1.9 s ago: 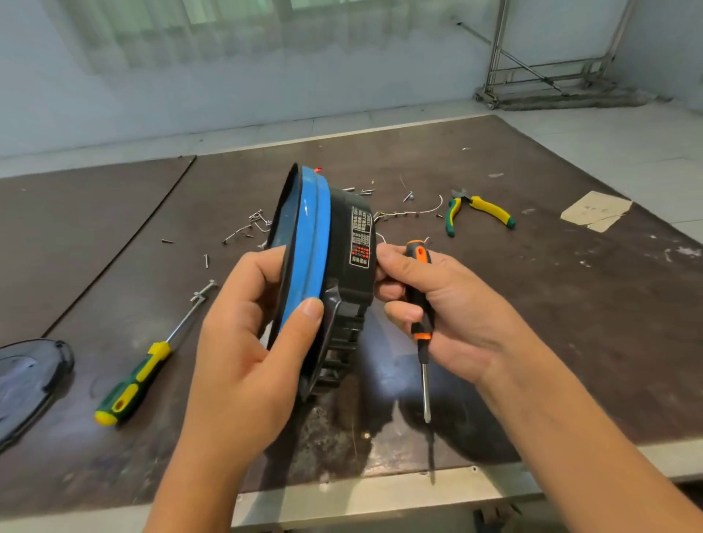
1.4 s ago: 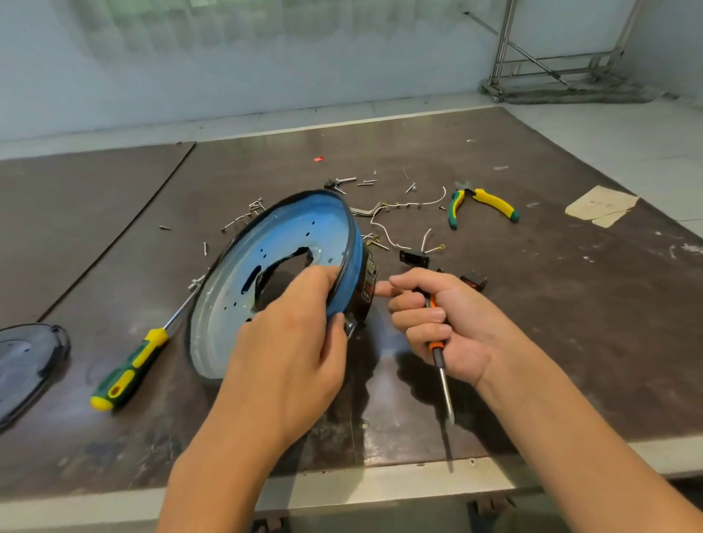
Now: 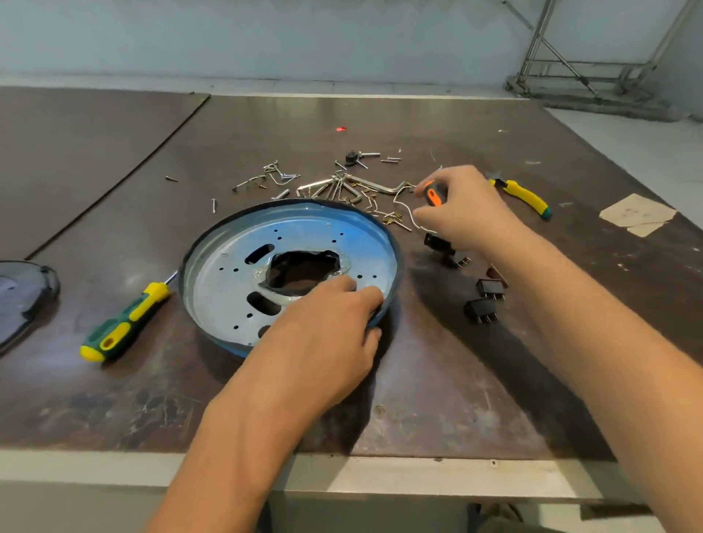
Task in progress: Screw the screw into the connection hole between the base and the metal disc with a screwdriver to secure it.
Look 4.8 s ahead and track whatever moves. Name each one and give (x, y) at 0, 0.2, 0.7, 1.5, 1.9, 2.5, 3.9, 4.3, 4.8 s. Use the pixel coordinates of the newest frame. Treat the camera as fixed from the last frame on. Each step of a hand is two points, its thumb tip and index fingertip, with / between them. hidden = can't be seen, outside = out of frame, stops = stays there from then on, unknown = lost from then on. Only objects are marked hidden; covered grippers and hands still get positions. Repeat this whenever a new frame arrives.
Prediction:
blue metal disc with black plastic base: (291, 277) (291, 276) (301, 284) (301, 284) (301, 284) (301, 286) stops
black and orange screwdriver: (436, 199) (408, 199) (400, 211) (440, 208) (435, 273) (420, 306) (434, 293) (436, 293) (464, 312)
small silver screw: hidden hidden hidden hidden (389, 298) (387, 327) hidden hidden (385, 324)
left hand: (382, 319)/(381, 306) (403, 324)/(379, 308) (392, 352)/(380, 330) (396, 352)/(383, 337) (397, 356)/(384, 337) (393, 350)/(386, 325) (388, 310)/(388, 310) (396, 308)/(393, 308) (368, 285)/(380, 282)
right hand: (420, 212)/(414, 198) (410, 211)/(403, 204) (391, 230)/(402, 214) (437, 221)/(427, 205) (391, 288)/(391, 276) (380, 310)/(388, 318) (397, 287)/(399, 296) (397, 287)/(399, 297) (423, 243)/(425, 269)

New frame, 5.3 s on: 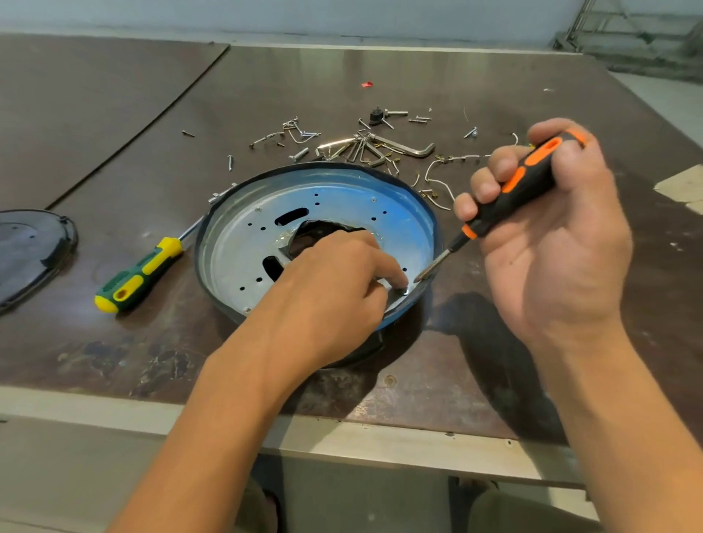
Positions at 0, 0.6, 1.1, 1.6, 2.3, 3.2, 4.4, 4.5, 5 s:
black and orange screwdriver: (505, 200) (451, 206) (438, 204) (442, 209) (426, 202) (438, 204) (436, 209) (435, 211) (428, 213)
left hand: (377, 273)/(411, 274) (375, 274)/(411, 270) (373, 276)/(411, 270) (404, 263)/(416, 242) (423, 235)/(432, 228) (438, 242)/(435, 207) (439, 249)/(443, 217) (440, 251)/(440, 223) (440, 240)/(439, 220)
right hand: (540, 153)/(525, 141) (466, 162)/(457, 120) (444, 174)/(431, 119) (407, 197)/(449, 154) (418, 152)/(437, 122) (410, 181)/(449, 153) (440, 166)/(428, 146) (412, 177)/(438, 154) (407, 165)/(444, 152)

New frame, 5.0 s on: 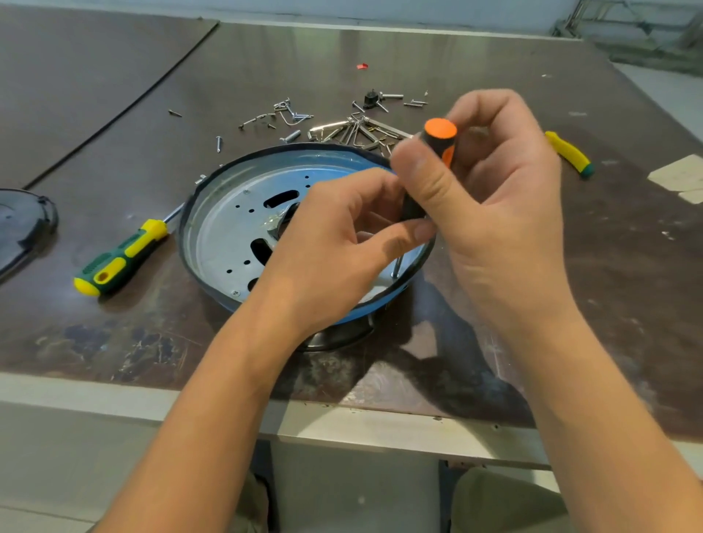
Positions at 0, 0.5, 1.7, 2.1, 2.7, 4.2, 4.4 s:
black and orange screwdriver: (420, 192) (426, 185) (423, 191) (422, 192) (422, 178) (429, 194) (429, 189)
left hand: (431, 221)/(431, 201) (427, 221)/(435, 209) (437, 217)/(436, 219) (436, 225)/(434, 222) (422, 218)/(427, 216) (431, 223)/(437, 225) (425, 223)/(429, 232)
right hand: (398, 139)/(436, 126) (446, 131)/(419, 111) (413, 153)/(418, 134) (408, 152)/(430, 136) (441, 128)/(420, 118) (401, 150)/(433, 137) (416, 134)/(432, 128)

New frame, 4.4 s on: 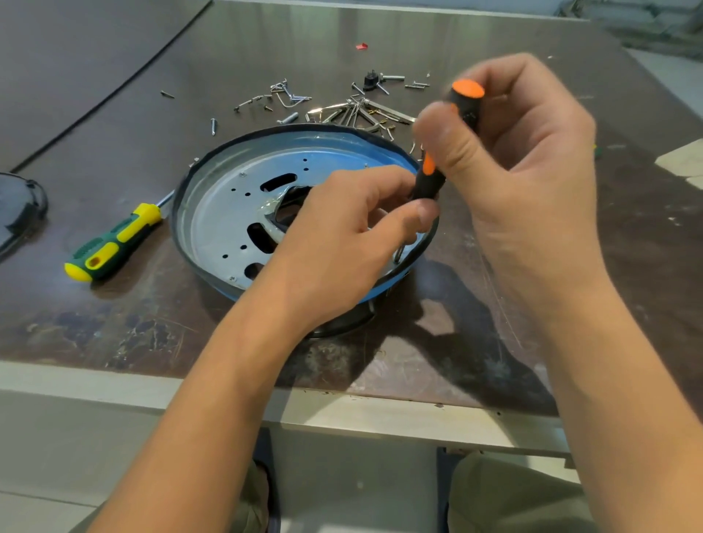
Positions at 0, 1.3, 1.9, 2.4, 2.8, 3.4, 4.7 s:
black and orange screwdriver: (434, 167) (422, 163) (422, 160) (436, 162) (433, 166) (417, 164) (421, 163)
left hand: (429, 204)/(433, 215) (430, 200)/(440, 198) (417, 197)/(435, 202) (426, 208)/(439, 190) (432, 210)/(440, 197) (422, 211)/(432, 194) (416, 198)/(434, 202)
right hand: (422, 106)/(439, 100) (439, 131)/(406, 100) (420, 115)/(419, 80) (413, 118)/(446, 95) (414, 114)/(424, 95) (425, 103)/(406, 97) (417, 111)/(412, 92)

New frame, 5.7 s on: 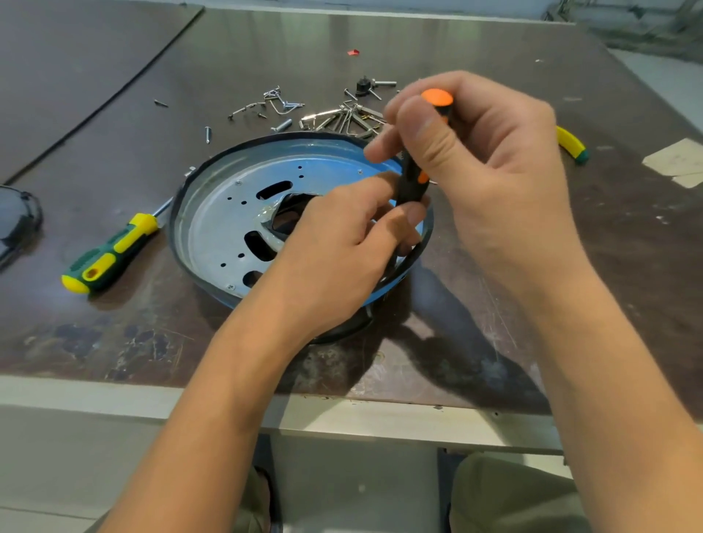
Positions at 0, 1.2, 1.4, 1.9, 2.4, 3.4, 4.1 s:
left hand: (418, 204)/(425, 217) (435, 202)/(444, 198) (429, 205)/(441, 207) (429, 211)/(438, 204) (424, 207)/(435, 201) (396, 245)/(400, 218) (346, 255)/(388, 256)
right hand: (413, 105)/(394, 123) (385, 123)/(409, 118) (385, 117)/(403, 119) (405, 114)/(424, 120) (402, 122)/(409, 112) unknown

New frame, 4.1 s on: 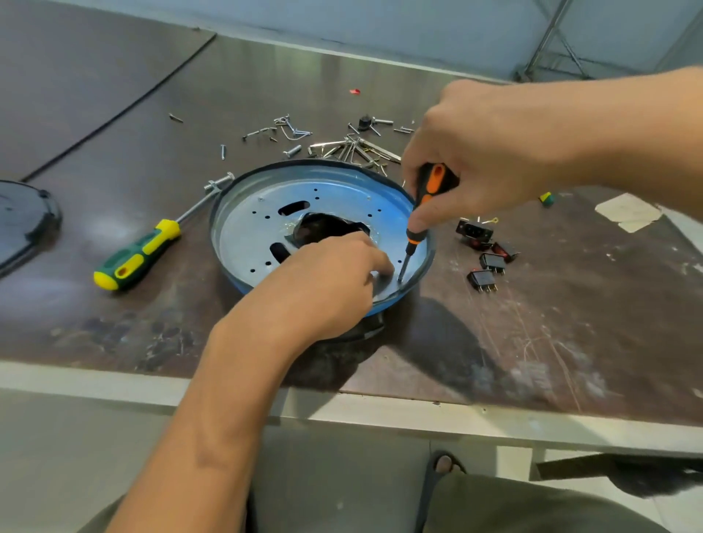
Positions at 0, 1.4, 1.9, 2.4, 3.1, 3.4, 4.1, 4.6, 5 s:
blue metal disc with black plastic base: (322, 240) (321, 241) (320, 241) (323, 241) (344, 236) (414, 181) (351, 152) (362, 180) (372, 216)
black and orange screwdriver: (424, 209) (425, 209) (418, 214) (426, 210) (490, 258) (501, 252) (441, 260) (484, 236) (460, 248)
left hand: (364, 268)/(396, 271) (365, 267)/(400, 268) (362, 267)/(401, 269) (404, 269)/(392, 289) (408, 305)/(402, 288) (399, 223)/(412, 214) (304, 135)/(327, 127) (278, 155)/(294, 99) (278, 189)/(297, 166)
right hand: (406, 230)/(430, 206) (405, 217)/(429, 211) (400, 230)/(416, 216) (403, 185)/(447, 199) (489, 263)/(501, 257) (481, 258)/(489, 261) (381, 278)/(409, 271) (414, 249)/(454, 252) (404, 266)/(439, 262)

